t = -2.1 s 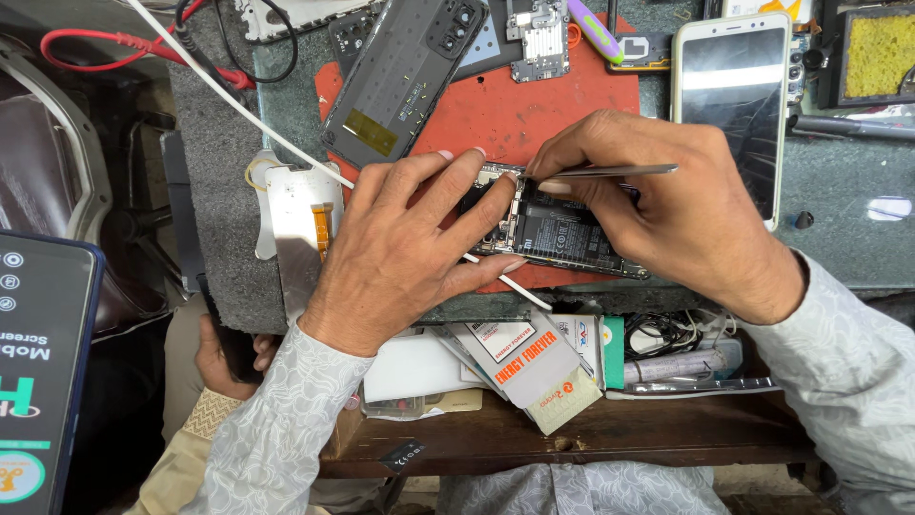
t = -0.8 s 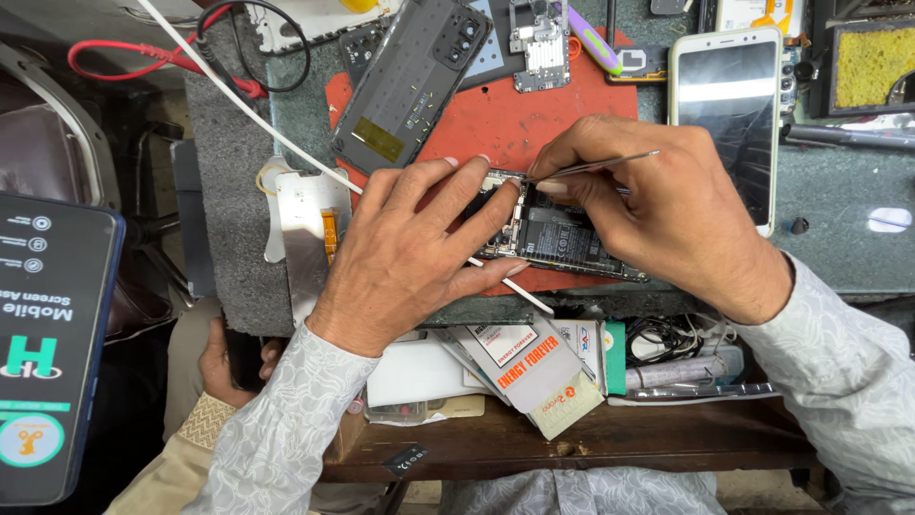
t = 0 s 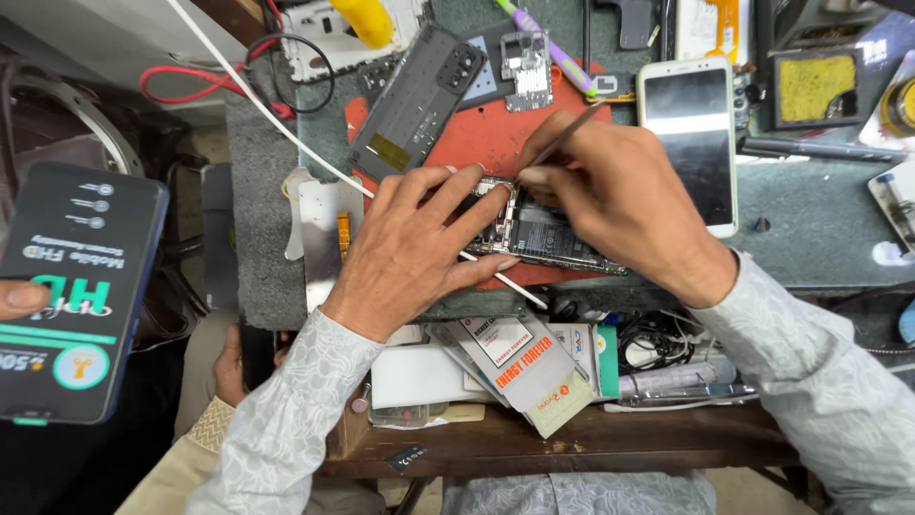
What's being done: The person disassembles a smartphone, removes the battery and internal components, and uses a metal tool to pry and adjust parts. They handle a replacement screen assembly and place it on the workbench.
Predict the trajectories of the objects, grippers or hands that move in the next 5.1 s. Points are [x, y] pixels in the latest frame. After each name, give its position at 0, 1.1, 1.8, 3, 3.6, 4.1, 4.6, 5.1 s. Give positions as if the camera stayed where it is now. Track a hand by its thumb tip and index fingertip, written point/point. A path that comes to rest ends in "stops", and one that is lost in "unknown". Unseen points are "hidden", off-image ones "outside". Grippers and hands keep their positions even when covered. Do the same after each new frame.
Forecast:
opened smartphone with exposed battery: [532, 229] [531, 219] [537, 218] [398, 293] [438, 266] [407, 217] [409, 218] [399, 223]
metal tweezers: [563, 137] [574, 62] stops
white charging cable: [289, 136] [289, 136] [289, 136] [289, 136] [410, 145] [243, 154] [238, 115] [239, 99]
left hand: [506, 263]/[500, 187] [511, 298]/[468, 205] [489, 272]/[461, 215] [401, 303]/[398, 227] [418, 267]/[444, 202] [354, 213]/[382, 155] [352, 224]/[377, 156] [350, 237]/[377, 162]
right hand: [533, 169]/[538, 157] [565, 293]/[559, 205] [582, 276]/[576, 219] [547, 336]/[560, 324] [661, 354]/[674, 336] [620, 288]/[648, 241] [509, 325]/[504, 316] [495, 325]/[475, 318]

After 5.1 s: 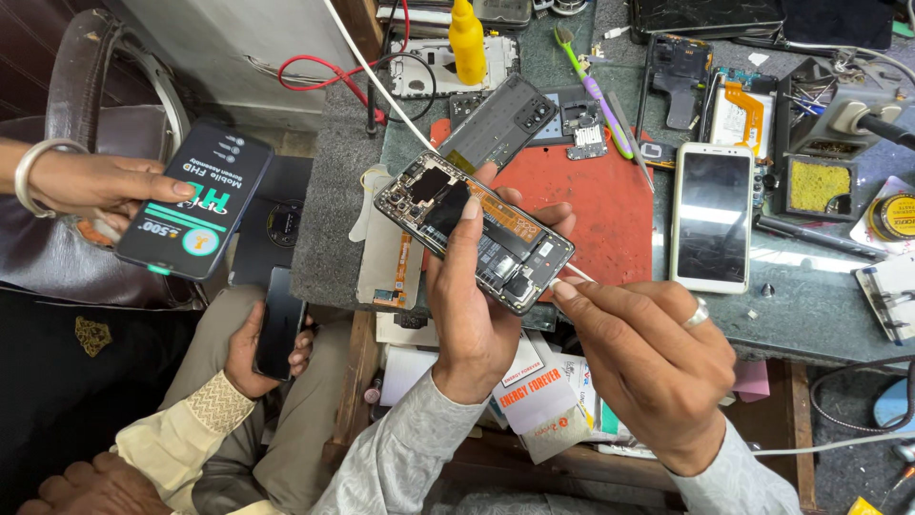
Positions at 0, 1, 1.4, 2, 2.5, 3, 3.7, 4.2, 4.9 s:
opened smartphone with exposed battery: [475, 232] hidden hidden hidden hidden [672, 14] hidden hidden hidden
white charging cable: [395, 106] [429, 125] [404, 139] [402, 129] stops
replacement screen with printed HD film: [196, 200] [196, 200] [196, 200] [196, 200] [196, 200] [164, 304] [479, 239] [485, 246] [485, 234]
dark blue phone body: hidden hidden hidden hidden hidden hidden [480, 247] [481, 252] [566, 231]
left hand: [466, 211]/[489, 167] [505, 174]/[462, 112] [498, 255]/[498, 222] [485, 266]/[490, 245] [131, 345]/[139, 329] [202, 305]/[182, 293] [511, 290]/[451, 202] [516, 316]/[488, 207] [505, 298]/[486, 179]
right hand: [567, 302]/[562, 281] outside [760, 17]/outside [700, 6]/outside [628, 297]/[612, 292] [619, 338]/[610, 325] [559, 277]/[563, 242] [522, 308]/[522, 245] [565, 286]/[601, 184]

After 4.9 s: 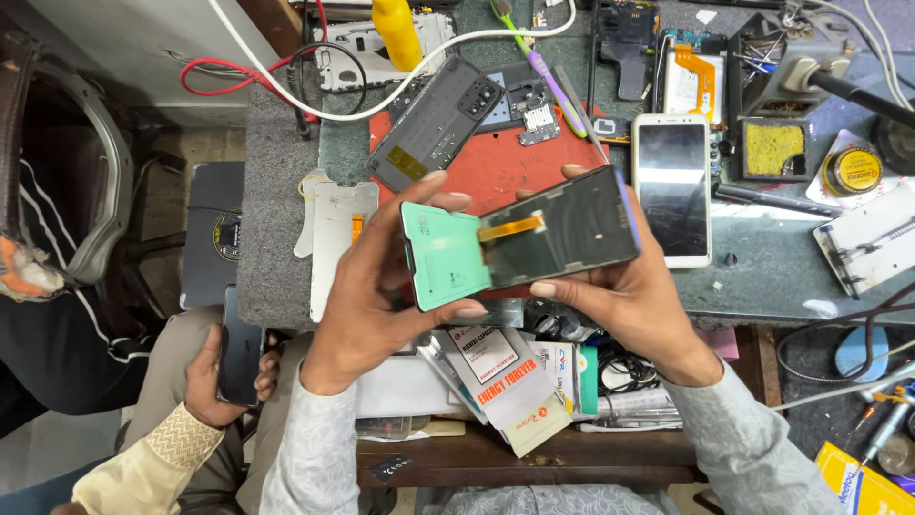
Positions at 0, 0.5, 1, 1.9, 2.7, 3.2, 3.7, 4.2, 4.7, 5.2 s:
metal tweezers: [579, 112] [579, 112] [579, 112] [579, 112] [579, 112] [579, 112] [579, 112] [559, 100] [725, 141] [811, 262]
replacement screen with printed HD film: [445, 255] [546, 204] [599, 209] [631, 238] [645, 228] [590, 235] [590, 235] [590, 235] [603, 236] [618, 214]
dark blue phone body: [536, 236] [577, 226] [480, 242] stops
white smartphone: [672, 190] [672, 190] [672, 190] [683, 143] [678, 147] [380, 238] [309, 257] [325, 249] [326, 264] [326, 264]
left hand: [476, 316]/[439, 183] [538, 291]/[521, 135] [580, 278]/[592, 140] [603, 292]/[645, 175] [627, 244]/[629, 181] [357, 266]/[331, 213] [310, 270]/[255, 230] [355, 261]/[271, 223] [589, 299]/[580, 205] [616, 268]/[603, 169]
right hand: [540, 290]/[570, 172] [612, 274]/[629, 201] [646, 256]/[750, 181] [676, 198]/[796, 144] [666, 240]/[783, 191] [507, 316]/[568, 240] [597, 153]/[614, 137] [574, 139]/[587, 116] [673, 155]/[692, 147] [764, 243]/[789, 251]

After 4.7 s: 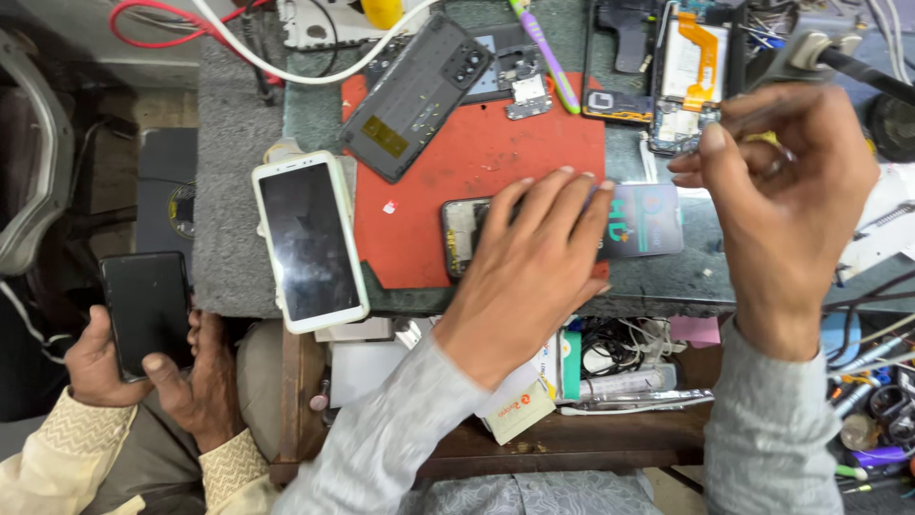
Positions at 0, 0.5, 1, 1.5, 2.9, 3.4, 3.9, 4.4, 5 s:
metal tweezers: [765, 113] [839, 248] [672, 262] [632, 222] [567, 254] [560, 255] [571, 253] [620, 231] [652, 228]
replacement screen with printed HD film: [626, 220] [642, 195] [548, 192] [507, 231] [470, 258] [480, 261] [492, 259] stops
dark blue phone body: [466, 237] [466, 237] [466, 237] [557, 239] [524, 149] [517, 150] [519, 153] [510, 171] [513, 168]
left hand: [603, 286]/[601, 184] [632, 251]/[627, 142] [568, 261]/[501, 127] [529, 295]/[483, 162] [523, 285]/[433, 162] [521, 282]/[433, 159] [525, 282]/[434, 162] [525, 278]/[436, 161] [527, 278]/[443, 159]
right hand: [712, 131]/[736, 122] [797, 230]/[823, 239] [614, 272]/[646, 211] [588, 278]/[591, 194] [525, 232]/[523, 206] [519, 232]/[515, 206] [524, 229]/[522, 205] [565, 209]/[571, 195] [591, 197]/[597, 189]

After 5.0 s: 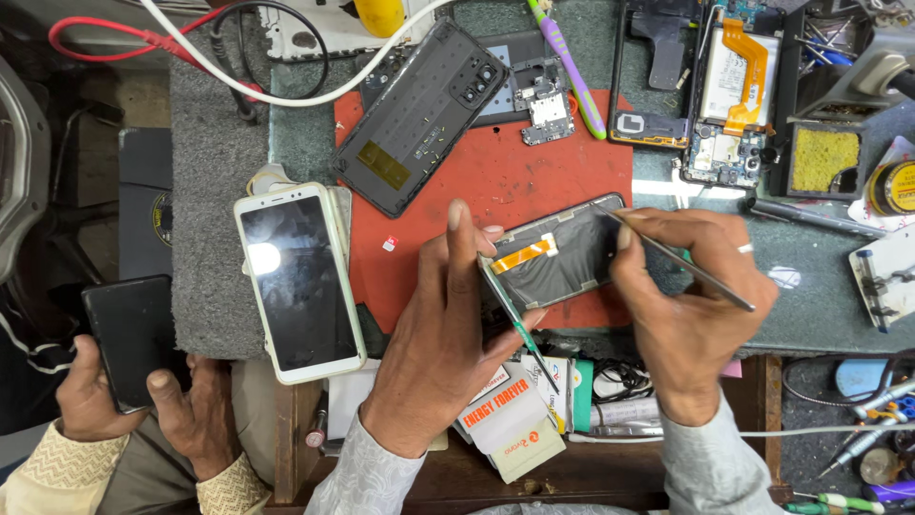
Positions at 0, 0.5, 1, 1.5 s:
metal tweezers: [679, 260] [692, 262] [693, 260] [705, 287]
right hand: [617, 233]/[625, 227] [629, 232]/[639, 228] [650, 232]/[665, 222] [660, 251]/[679, 247]

